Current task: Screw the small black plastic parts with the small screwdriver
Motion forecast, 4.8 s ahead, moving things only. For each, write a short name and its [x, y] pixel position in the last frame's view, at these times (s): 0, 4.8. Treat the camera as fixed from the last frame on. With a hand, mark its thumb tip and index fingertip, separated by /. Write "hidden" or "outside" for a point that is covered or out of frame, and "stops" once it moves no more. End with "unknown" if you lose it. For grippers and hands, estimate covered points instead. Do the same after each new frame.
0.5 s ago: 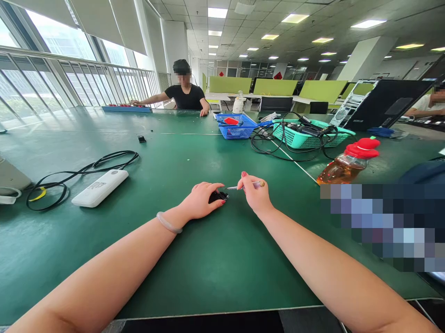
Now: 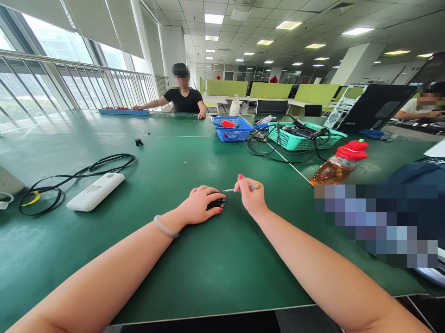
small silver screwdriver: [241, 189] [230, 193]
black plastic housing: [216, 203] [58, 241]
left hand: [221, 209]/[226, 198] [41, 245]/[57, 223]
right hand: [239, 175]/[237, 194] [224, 189]/[225, 199]

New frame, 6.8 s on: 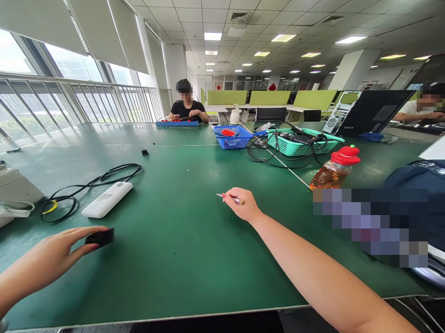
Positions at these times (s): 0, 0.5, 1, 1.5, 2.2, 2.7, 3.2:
small silver screwdriver: [229, 198] [228, 189] [230, 207] [229, 207] [223, 221] stops
black plastic housing: [100, 238] [213, 199] stops
left hand: [108, 238]/[116, 226] [212, 201]/[217, 197] [215, 201]/[217, 192] stops
right hand: [223, 195]/[225, 204] [223, 196]/[220, 190] [221, 203]/[225, 211] [220, 202]/[225, 212] [209, 218]/[220, 220] stops

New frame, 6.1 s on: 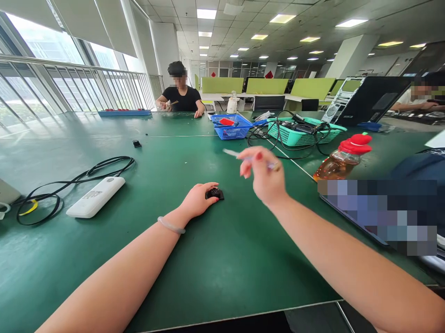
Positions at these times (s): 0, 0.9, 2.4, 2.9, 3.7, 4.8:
small silver screwdriver: [252, 159] [235, 207] [235, 207] [236, 205] [233, 201] [237, 187]
right hand: [245, 164]/[233, 171] [229, 205]/[229, 211] [227, 204]/[230, 210] [227, 202]/[230, 207] [225, 201]/[227, 204] [234, 187]/[232, 191]

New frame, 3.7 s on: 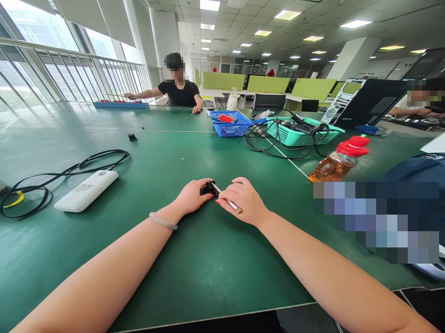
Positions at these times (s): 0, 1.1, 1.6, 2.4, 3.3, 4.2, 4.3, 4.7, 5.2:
small silver screwdriver: [227, 199] [233, 185] [232, 189] [222, 192] [229, 184] [236, 174] [237, 174] [236, 176] [243, 179]
left hand: [213, 195]/[215, 182] [212, 197]/[215, 184] [213, 197]/[216, 182] [215, 198]/[219, 188] [214, 197]/[217, 182] [199, 183]/[201, 185] [202, 183]/[201, 187] [211, 189]/[213, 185] [215, 194]/[216, 185]
right hand: [220, 198]/[222, 202] [229, 184]/[227, 188] [227, 189]/[225, 190] [224, 193]/[216, 185] [231, 184]/[228, 179] [242, 173]/[244, 172] [242, 173]/[244, 172] [241, 175]/[242, 174] [249, 173]/[252, 169]

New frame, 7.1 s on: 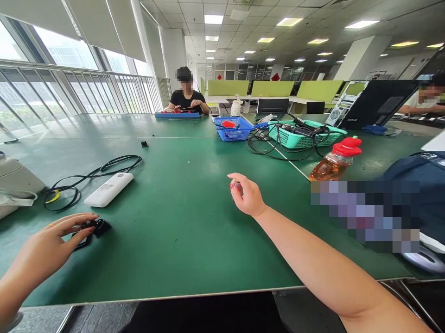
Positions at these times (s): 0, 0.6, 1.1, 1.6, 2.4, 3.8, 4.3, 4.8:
small silver screwdriver: [238, 186] [237, 187] [237, 187] [237, 185] [238, 187] [230, 189] [229, 189] [216, 216]
black plastic housing: [86, 236] [93, 231] [95, 229] [97, 227] [97, 231] [217, 194] stops
left hand: [88, 224]/[93, 217] [99, 223]/[107, 216] unknown
right hand: [233, 186]/[227, 178] [233, 187]/[227, 178] [233, 187]/[226, 179] [233, 187]/[226, 179] [233, 187]/[226, 179] [233, 188]/[231, 180] [231, 191]/[228, 185] [215, 213]/[213, 214]

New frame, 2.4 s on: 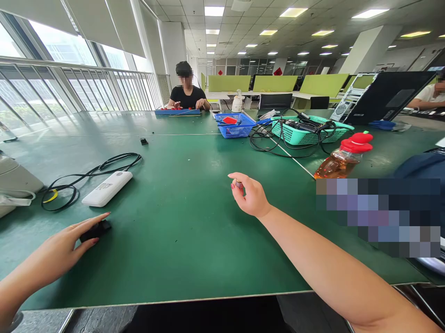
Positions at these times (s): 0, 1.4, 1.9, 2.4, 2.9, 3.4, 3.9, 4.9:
small silver screwdriver: [240, 186] [232, 188] [230, 188] [217, 216] [233, 187] [240, 179] [241, 177] [243, 176]
black plastic housing: [95, 231] [218, 192] stops
round black plastic insert: [104, 228] hidden hidden hidden [219, 188] stops
left hand: [96, 232]/[105, 212] [222, 198]/[225, 188] [222, 197]/[225, 189] [218, 196]/[224, 188] stops
right hand: [235, 186]/[227, 178] [235, 187]/[233, 179] [233, 190]/[229, 184] [216, 213]/[214, 214] [229, 187]/[227, 187] [240, 174]/[240, 177] [245, 170]/[244, 173] [247, 169]/[246, 173]

